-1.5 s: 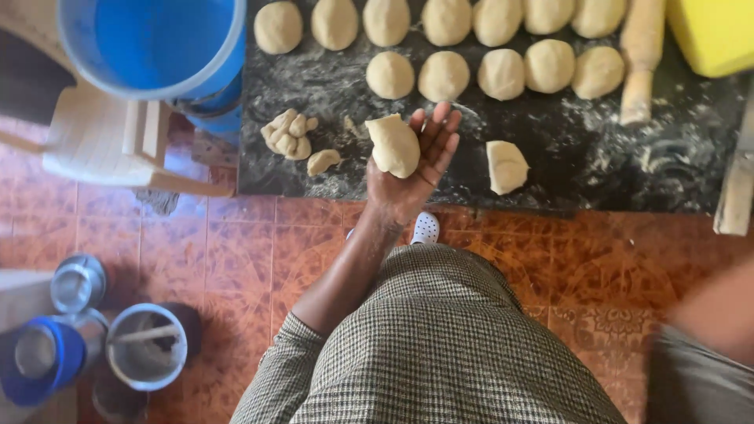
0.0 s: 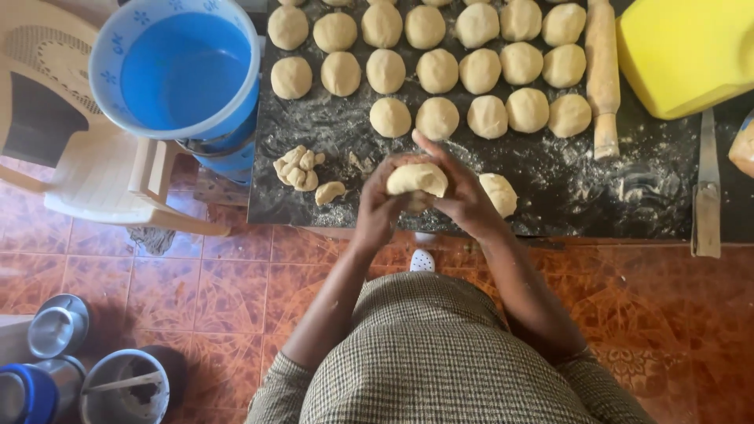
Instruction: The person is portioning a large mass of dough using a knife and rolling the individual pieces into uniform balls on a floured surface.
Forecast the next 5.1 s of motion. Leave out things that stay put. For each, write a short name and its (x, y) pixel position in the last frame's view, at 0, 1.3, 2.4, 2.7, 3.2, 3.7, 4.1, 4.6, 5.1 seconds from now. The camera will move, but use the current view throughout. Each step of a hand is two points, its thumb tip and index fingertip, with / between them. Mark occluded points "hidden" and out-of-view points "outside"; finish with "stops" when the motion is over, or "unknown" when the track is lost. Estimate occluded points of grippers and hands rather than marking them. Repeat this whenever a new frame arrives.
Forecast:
dough ball: (417, 181) (394, 190) (408, 194) (406, 183) (391, 186) (390, 188) (400, 179) (403, 177) (373, 181)
left hand: (411, 194)/(416, 157) (373, 201)/(372, 176) (392, 209)/(384, 177) (399, 216)/(389, 169) (394, 202)/(398, 178) (397, 188)/(392, 163) (393, 210)/(394, 155) (389, 198)/(392, 154) (339, 161)/(360, 141)
right hand: (421, 195)/(424, 140) (404, 215)/(388, 168) (404, 214)/(386, 174) (395, 200)/(390, 166) (376, 197)/(374, 156) (387, 197)/(378, 165) (407, 187)/(407, 151) (402, 193)/(401, 162) (375, 207)/(380, 165)

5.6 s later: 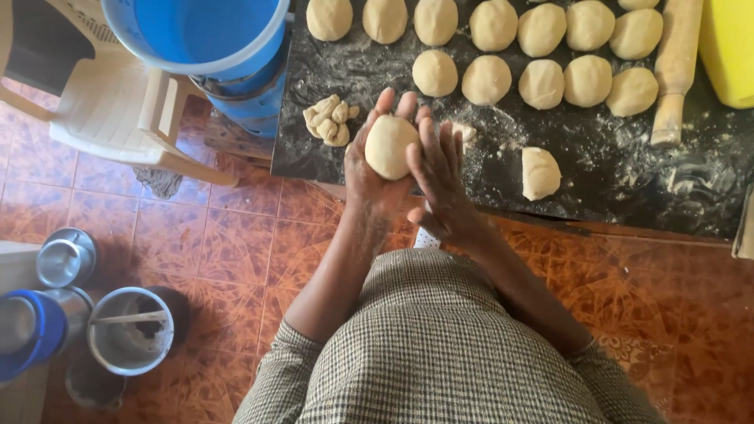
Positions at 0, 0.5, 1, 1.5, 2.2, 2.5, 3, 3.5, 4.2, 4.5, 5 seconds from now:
dough ball: (391, 147) (401, 160) (362, 70) (374, 70) stops
cut dough portion: (540, 173) (540, 173) (540, 173) (532, 162) (538, 146) (499, 150) (467, 163) (461, 159) (472, 150) (480, 158) (477, 158)
small flat dough scrap: (465, 134) (465, 134) (465, 134) (465, 134) (470, 125) (479, 142) hidden hidden hidden hidden hidden
left hand: (375, 117)/(392, 92) (388, 129)/(388, 86) (324, 109)/(312, 76) (364, 107)/(350, 81) (477, 136)/(482, 114) (493, 155)/(485, 107) (458, 168)/(469, 134) (464, 160)/(469, 129) (459, 162)/(466, 127) (471, 173)/(483, 130) (472, 170)/(477, 127)
right hand: (415, 221)/(409, 145) (413, 188)/(406, 124) (355, 89)/(353, 42) (514, 184)/(538, 143) (540, 165)/(543, 130) (505, 178)/(499, 130) (475, 194)/(486, 123) (468, 191)/(482, 135) (472, 174)/(490, 128) (483, 177)/(490, 138) (472, 182)/(493, 134)

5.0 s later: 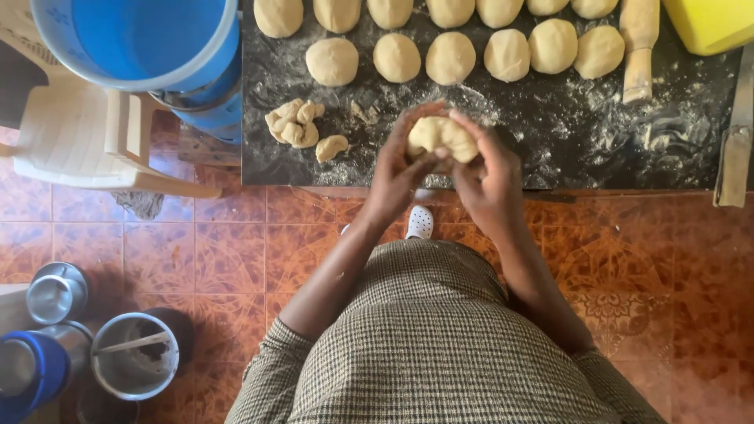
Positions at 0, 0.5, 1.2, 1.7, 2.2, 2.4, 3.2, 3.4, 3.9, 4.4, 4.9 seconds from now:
cut dough portion: (443, 139) (439, 139) (428, 139) (442, 141) (444, 152) (427, 154) (429, 147) (413, 142) (394, 139) (407, 148) (394, 124)
left hand: (442, 152)/(440, 107) (439, 152)/(439, 112) (432, 159)/(428, 113) (441, 168)/(432, 106) (447, 182)/(448, 121) (427, 156)/(441, 115) (416, 190)/(433, 116) (403, 153)/(420, 114) (395, 148)/(395, 109) (406, 173)/(401, 108) (379, 164)/(380, 116)
right hand: (443, 165)/(457, 112) (443, 162)/(453, 119) (434, 157)/(444, 107) (453, 147)/(464, 96) (448, 148)/(454, 117) (429, 182)/(430, 130) (427, 163)/(431, 123) (420, 167)/(415, 117) (415, 174)/(407, 115) (421, 161)/(421, 119) (389, 145)/(380, 120)

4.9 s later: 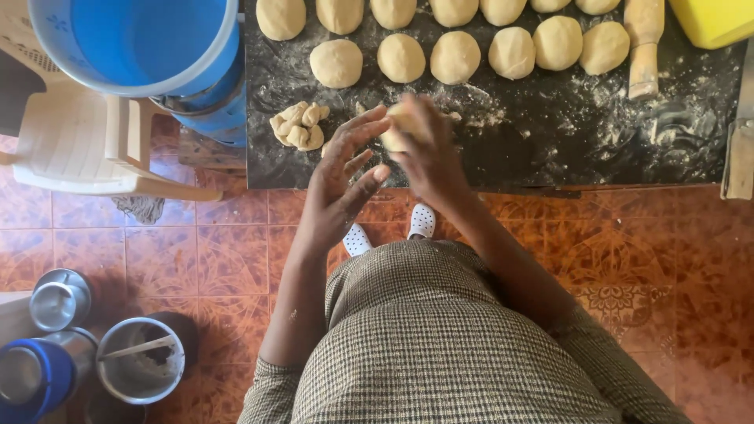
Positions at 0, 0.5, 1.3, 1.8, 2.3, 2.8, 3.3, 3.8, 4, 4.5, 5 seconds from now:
cut dough portion: (401, 127) (454, 126) (446, 128) (425, 133) (428, 145) (428, 134) (428, 141) (420, 135) (411, 130) (403, 148) (372, 162)
left hand: (391, 170)/(389, 121) (346, 176)/(343, 137) (453, 161)/(441, 102) (429, 153)/(426, 105) (439, 158)/(441, 110) (431, 164)/(421, 102) (428, 167)/(430, 111) (417, 142)/(413, 101) (416, 143)/(407, 103) (352, 102)/(395, 79) (345, 138)/(345, 85)
right hand: (395, 148)/(386, 123) (457, 142)/(444, 121) (443, 145)/(448, 118) (439, 147)/(438, 106) (434, 145)/(441, 97) (431, 136)/(433, 102) (427, 145)/(432, 112) (434, 149)/(429, 110) (423, 143)/(422, 111) (437, 176)/(447, 109) (351, 187)/(360, 153)

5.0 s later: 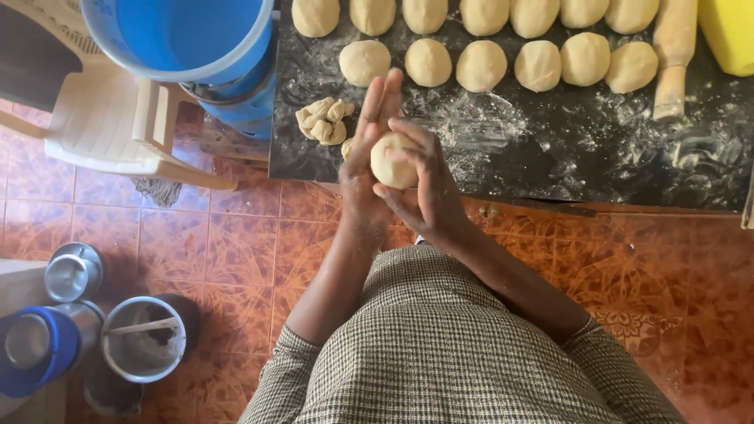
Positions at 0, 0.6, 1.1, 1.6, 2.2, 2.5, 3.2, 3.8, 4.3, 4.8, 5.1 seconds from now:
cut dough portion: (396, 160) (291, 62) (299, 62) stops
clump of dough scraps: (324, 120) (324, 120) (377, 133) (366, 119) (409, 131) (424, 124) (432, 129) (443, 135) (463, 137) (459, 136) (354, 129)
small curved dough scrap: (348, 148) (348, 148) (410, 147) (425, 141) (420, 126) hidden hidden hidden hidden hidden hidden
left hand: (374, 133)/(378, 84) (307, 137)/(282, 102) (385, 130)/(374, 111) (359, 121)/(364, 99) (405, 133)/(410, 109) (418, 133)/(419, 98) (428, 138)/(433, 110) (442, 139)/(452, 114) (467, 156)/(466, 88) (463, 158)/(452, 98) (355, 137)/(348, 111)
right hand: (375, 181)/(388, 149) (305, 74)/(293, 56) (397, 155)/(413, 138) (424, 145)/(430, 135) (423, 142)/(428, 131) (467, 137)/(472, 99) (461, 155)/(455, 104) (448, 156)/(453, 109) (470, 136)/(472, 112) (460, 135)/(471, 113) (426, 134)/(423, 94)

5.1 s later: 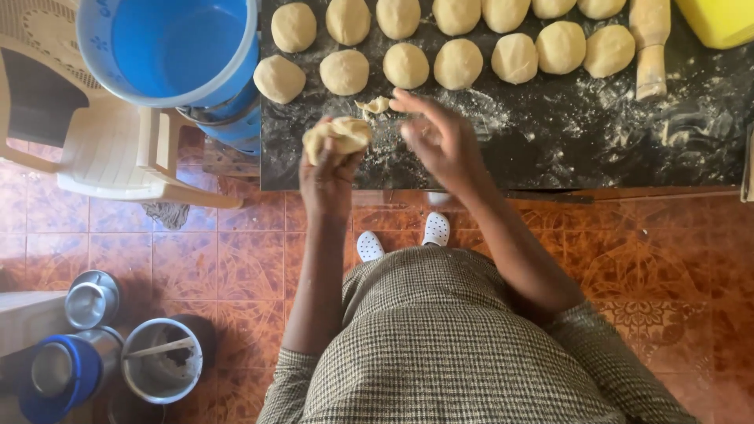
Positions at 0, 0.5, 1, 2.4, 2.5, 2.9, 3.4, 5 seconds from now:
clump of dough scraps: (336, 138) (346, 133) (381, 142) (403, 150) (419, 146) (390, 145) (396, 139) (371, 141)
ragged dough bit: (376, 105) (355, 108) hidden hidden hidden hidden hidden hidden
left hand: (336, 145)/(328, 121) (336, 138)/(331, 116) (375, 151)/(367, 122) (406, 155)/(404, 130) (421, 167)/(395, 107) (387, 149)/(372, 105) (385, 147)/(402, 115) outside
right hand: (404, 136)/(395, 98) (370, 125)/(366, 119) (389, 158)/(382, 127) (410, 158)/(415, 108) (423, 147)/(426, 114) (398, 165)/(394, 121) (399, 152)/(396, 121) (735, 128)/outside

